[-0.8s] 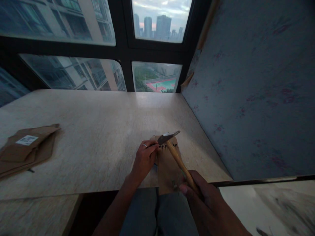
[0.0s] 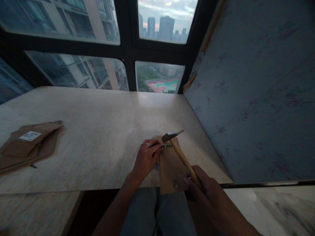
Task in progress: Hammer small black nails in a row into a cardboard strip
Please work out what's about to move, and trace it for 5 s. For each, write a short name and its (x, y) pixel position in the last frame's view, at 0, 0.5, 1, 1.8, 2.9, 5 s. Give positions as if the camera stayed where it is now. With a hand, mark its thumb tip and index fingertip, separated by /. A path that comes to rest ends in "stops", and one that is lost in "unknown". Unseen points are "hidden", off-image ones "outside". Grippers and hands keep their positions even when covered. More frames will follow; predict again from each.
small black nail: (33, 167) (33, 167) (33, 167) (33, 167) (33, 167) (128, 149)
left hand: (161, 148)/(164, 147) (161, 149)/(164, 148) (160, 148)/(164, 148) (160, 148)/(163, 148) (161, 152)/(161, 144) (130, 150)/(130, 149)

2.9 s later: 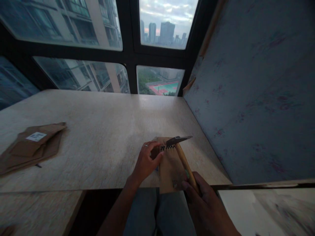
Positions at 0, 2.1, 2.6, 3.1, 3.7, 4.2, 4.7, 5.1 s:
wooden-handled hammer: (184, 161) hidden hidden hidden (193, 170) (187, 165) (182, 159) (177, 158)
small black nail: (38, 166) (129, 150) (159, 145) (159, 146) (159, 148) stops
left hand: (161, 152)/(161, 144) (131, 150)/(131, 149) (158, 145)/(159, 145) (158, 147)/(159, 146) (157, 148)/(159, 147) (155, 148)/(160, 149) stops

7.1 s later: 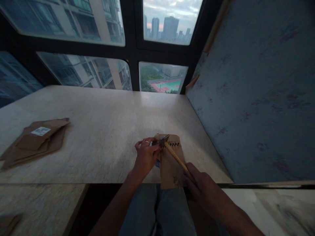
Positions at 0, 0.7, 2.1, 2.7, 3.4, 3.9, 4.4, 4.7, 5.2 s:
wooden-handled hammer: (176, 157) (185, 156) (192, 157) (197, 159) (212, 184) (233, 196) (257, 209) (233, 184) (213, 164)
cardboard strip with a row of nails: (171, 161) (171, 161) (171, 161) (171, 161) (173, 163) (193, 161) (213, 153) (207, 152) (205, 152)
left hand: (159, 148)/(163, 148) (160, 148)/(163, 146) (163, 147)/(164, 145) (162, 147)/(162, 142) (168, 181)/(166, 182) (188, 185)/(183, 181) (212, 166)/(205, 168) (205, 162)/(202, 165) (199, 163)/(196, 161)
right hand: (185, 176)/(182, 175) (185, 178)/(184, 180) (189, 175)/(189, 181) (191, 174)/(191, 181) (213, 205)/(206, 204) unknown

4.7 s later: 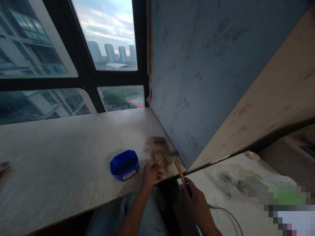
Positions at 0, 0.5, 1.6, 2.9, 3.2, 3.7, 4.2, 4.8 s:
wooden-handled hammer: (180, 172) (169, 160) (166, 163) (168, 160) stops
cardboard strip with a row of nails: (160, 151) (159, 152) (157, 154) (157, 154) (161, 158) stops
left hand: (161, 161)/(160, 165) (157, 164)/(157, 163) (155, 176)/(158, 173) (152, 160)/(154, 154) (164, 143)/(167, 139) (164, 142)/(167, 143) (164, 143)/(165, 143) (158, 143)/(161, 136)
right hand: (182, 184)/(179, 180) (174, 172)/(171, 169) (173, 182)/(170, 180) (170, 171)/(171, 165) stops

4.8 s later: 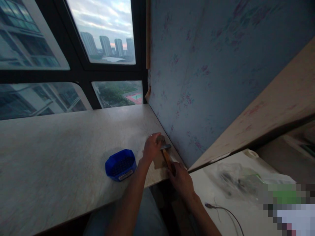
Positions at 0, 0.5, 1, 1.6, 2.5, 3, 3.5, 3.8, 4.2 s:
wooden-handled hammer: (167, 159) (167, 160) (169, 160) (176, 158) (181, 158) (178, 160) (177, 162) (176, 161) (179, 160)
cardboard strip with a row of nails: (160, 156) (159, 153) (159, 153) (161, 152) (161, 153) (161, 152) (161, 150) (161, 149) (162, 147)
left hand: (158, 143)/(161, 135) (148, 164)/(148, 158) (151, 165)/(149, 159) (159, 153)/(150, 148) (156, 144)/(155, 141) (155, 167)/(153, 167) (161, 155)/(162, 156) (163, 153)/(164, 156) (164, 151)/(163, 156)
right hand: (170, 170)/(171, 165) (170, 171)/(172, 165) (172, 169)/(170, 166) (177, 169)/(176, 163) (182, 167)/(180, 161) (180, 167)/(178, 162) (179, 171)/(176, 164) (178, 171)/(175, 165) (180, 170)/(178, 164)

